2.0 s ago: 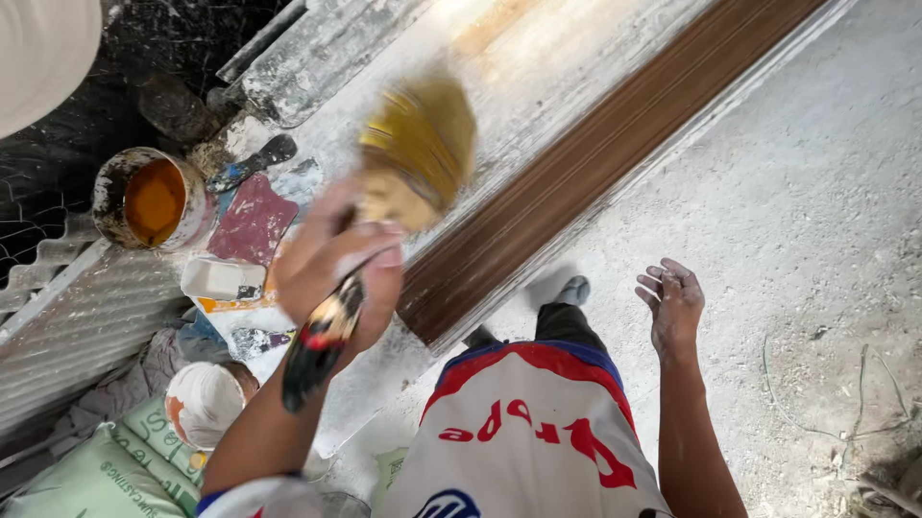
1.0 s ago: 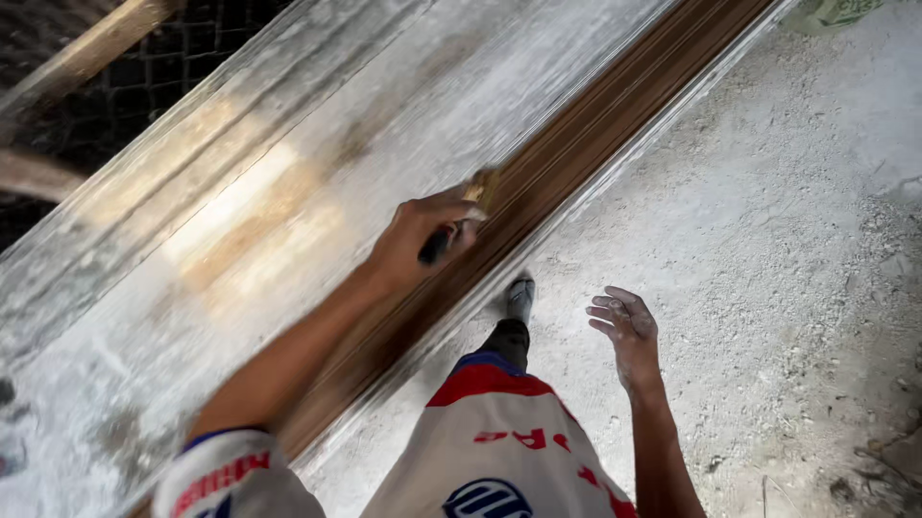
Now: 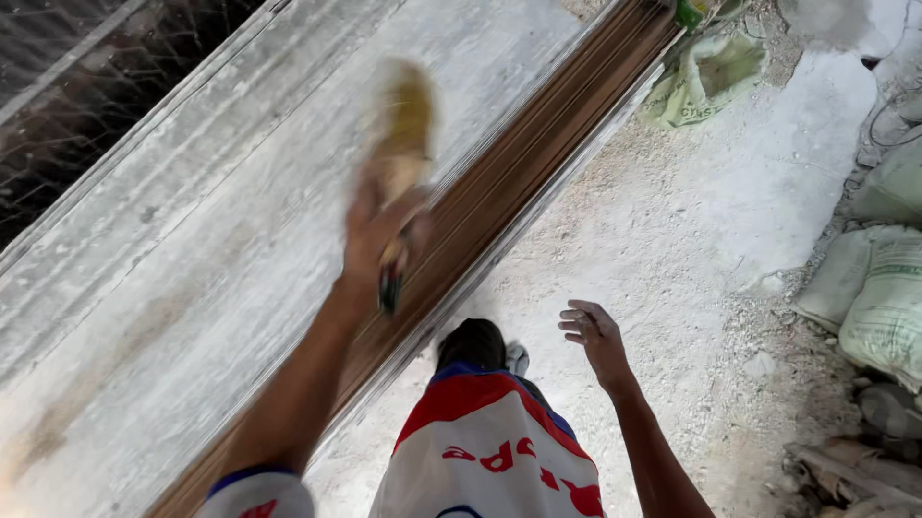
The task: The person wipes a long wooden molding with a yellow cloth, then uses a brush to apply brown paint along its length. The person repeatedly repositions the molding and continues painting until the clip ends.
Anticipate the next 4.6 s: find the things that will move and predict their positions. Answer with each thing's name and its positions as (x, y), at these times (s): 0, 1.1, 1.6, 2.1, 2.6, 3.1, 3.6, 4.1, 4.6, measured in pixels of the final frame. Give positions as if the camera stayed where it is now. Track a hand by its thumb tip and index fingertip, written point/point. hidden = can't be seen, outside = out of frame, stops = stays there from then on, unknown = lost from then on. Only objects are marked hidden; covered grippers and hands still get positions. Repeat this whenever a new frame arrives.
wide paintbrush with yellow bristles and black-tipped handle: (399, 180) outside outside (582, 91) (639, 10) (580, 65) (533, 144) (392, 273) (296, 412)
left hand: (425, 222)/(431, 202) outside outside (595, 90)/(593, 82) (644, 21)/(641, 9) (587, 70)/(588, 61) (536, 155)/(538, 141) (402, 299)/(407, 276) (299, 435)/(307, 402)
right hand: (581, 319)/(570, 308) (595, 150)/(585, 145) (624, 127)/(611, 124) (642, 130)/(631, 127) (660, 131)/(646, 132) (656, 128)/(643, 127) (591, 207)/(581, 202) (519, 368)/(512, 353) outside/(444, 514)

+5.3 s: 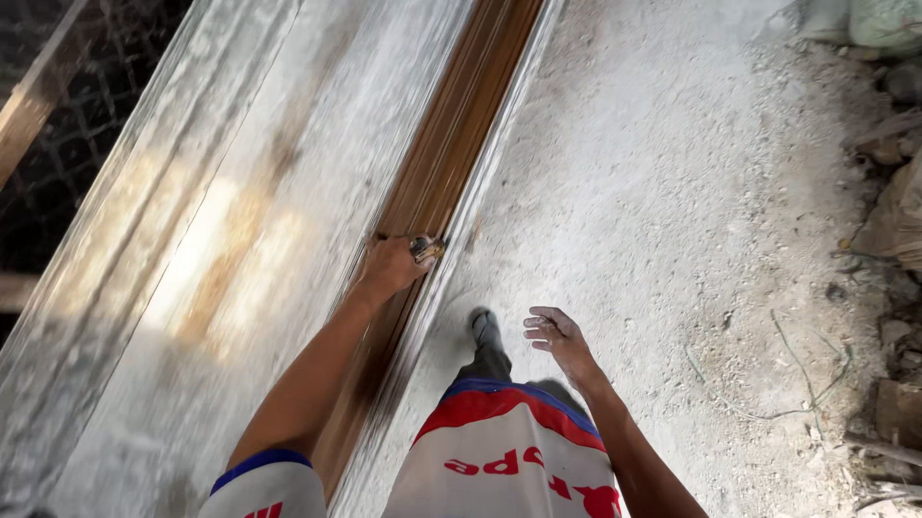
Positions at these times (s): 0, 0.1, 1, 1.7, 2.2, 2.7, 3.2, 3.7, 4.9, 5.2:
wide paintbrush with yellow bristles and black-tipped handle: (425, 249) (385, 296) outside outside (199, 385) (302, 268) (442, 58) outside outside outside
left hand: (432, 265)/(429, 246) (396, 304)/(383, 288) outside outside/(139, 508) (204, 375)/(201, 366) (309, 255)/(306, 257) (453, 44)/(445, 59) outside outside outside
right hand: (543, 323)/(532, 314) (512, 352)/(501, 344) (301, 462)/(298, 448) (307, 389)/(314, 378) (345, 337)/(349, 333) (450, 266)/(443, 265) (551, 129)/(540, 129) (600, 4)/(592, 13) outside outside

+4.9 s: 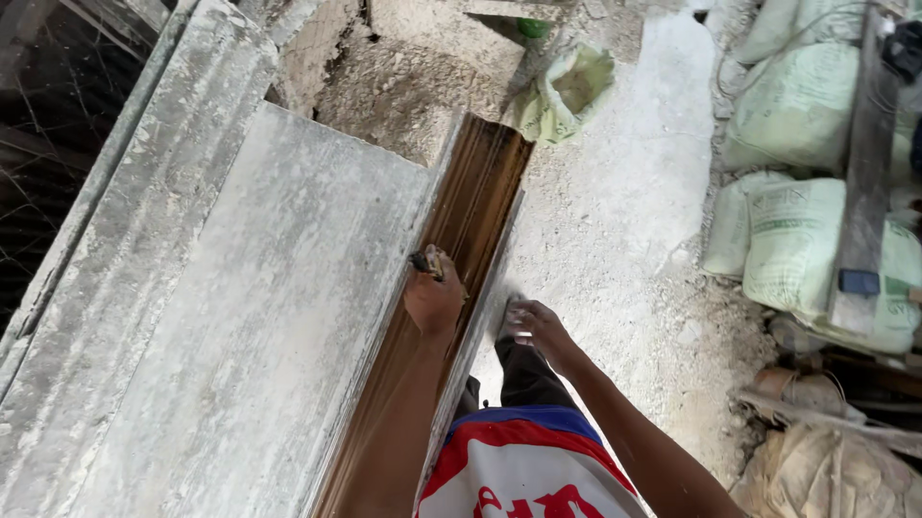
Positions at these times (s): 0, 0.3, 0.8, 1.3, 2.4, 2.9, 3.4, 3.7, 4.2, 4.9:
wide paintbrush with yellow bristles and black-tipped handle: (434, 265) (457, 205) (486, 115) (457, 153) outside outside outside outside outside outside
left hand: (441, 258)/(431, 247) (466, 201)/(455, 193) (500, 107)/(489, 108) (465, 140)/(455, 130) outside/(335, 505) outside outside outside outside outside
right hand: (520, 313)/(511, 306) (527, 246)/(527, 239) (510, 232)/(509, 227) (512, 227)/(511, 228) (529, 484)/(525, 469) outside outside outside outside outside

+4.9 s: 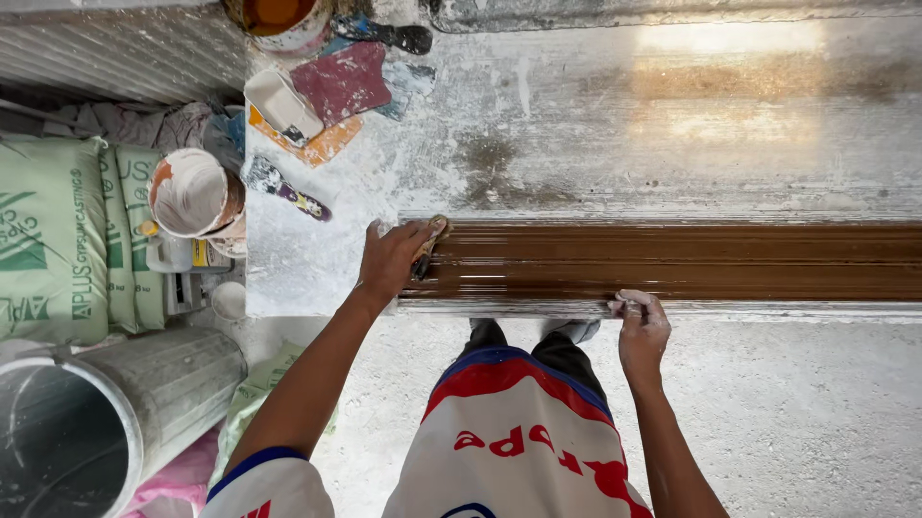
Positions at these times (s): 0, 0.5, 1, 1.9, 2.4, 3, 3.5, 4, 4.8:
wide paintbrush with yellow bristles and black-tipped handle: (428, 245) (351, 237) (505, 238) (846, 253) outside outside outside outside outside
left hand: (405, 249)/(432, 226) (363, 250)/(365, 224) (519, 245)/(517, 230) (861, 262)/(842, 258) outside outside outside outside outside
right hand: (631, 303)/(621, 299) (650, 343)/(641, 334) (673, 396)/(668, 384) (854, 466)/(856, 459) outside outside outside outside outside

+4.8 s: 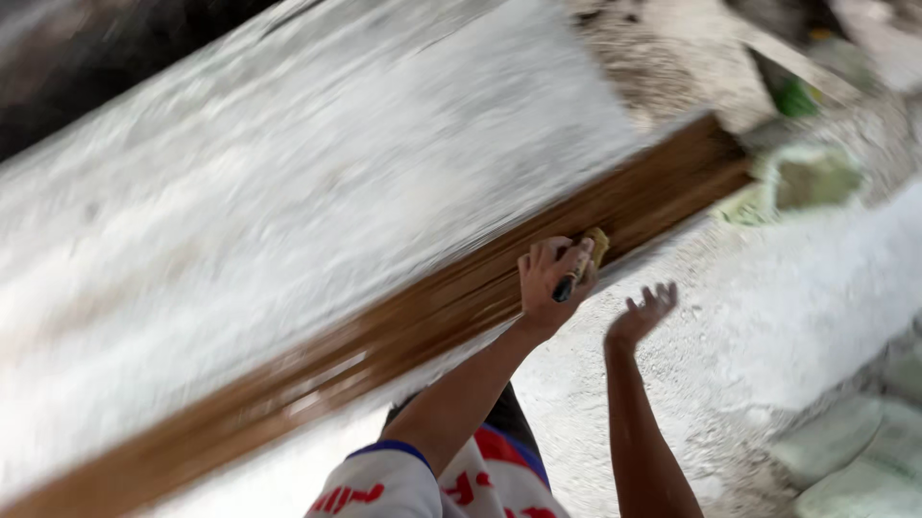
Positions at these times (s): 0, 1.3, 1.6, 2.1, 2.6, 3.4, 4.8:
wide paintbrush with yellow bristles and black-tipped handle: (581, 263) outside outside outside outside (16, 471) (404, 267)
left hand: (589, 267)/(586, 240) outside outside outside outside (20, 466)/(27, 453) (421, 268)/(414, 252)
right hand: (658, 291)/(669, 281) (54, 476)/(52, 464) outside outside outside outside (476, 381)/(476, 366)

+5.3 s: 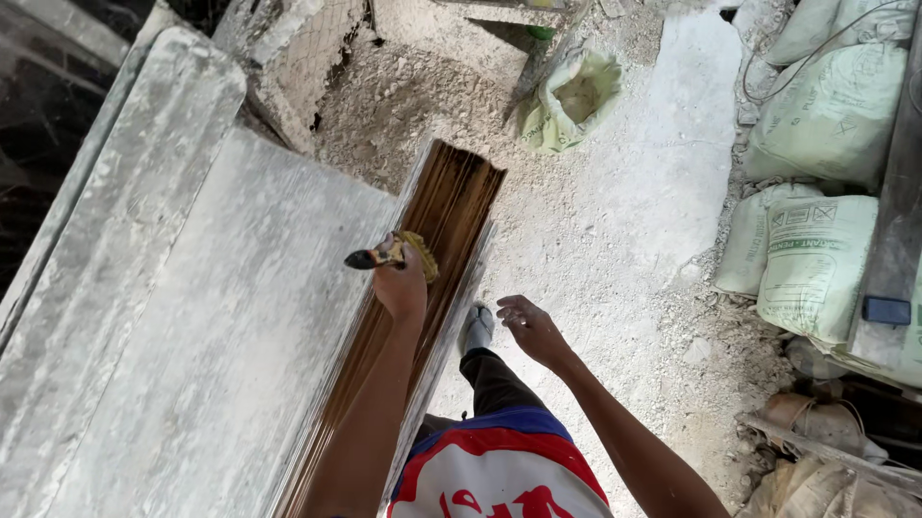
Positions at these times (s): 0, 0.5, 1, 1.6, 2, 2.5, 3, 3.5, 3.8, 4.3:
wide paintbrush with yellow bristles and black-tipped handle: (393, 256) (429, 154) (449, 180) outside outside outside outside outside outside outside
left hand: (406, 244)/(390, 234) (442, 148)/(436, 157) (464, 175)/(458, 173) outside outside outside outside outside outside outside
right hand: (509, 316)/(501, 304) (521, 297)/(512, 288) (523, 301)/(513, 291) (416, 380)/(408, 367) outside outside outside outside outside outside

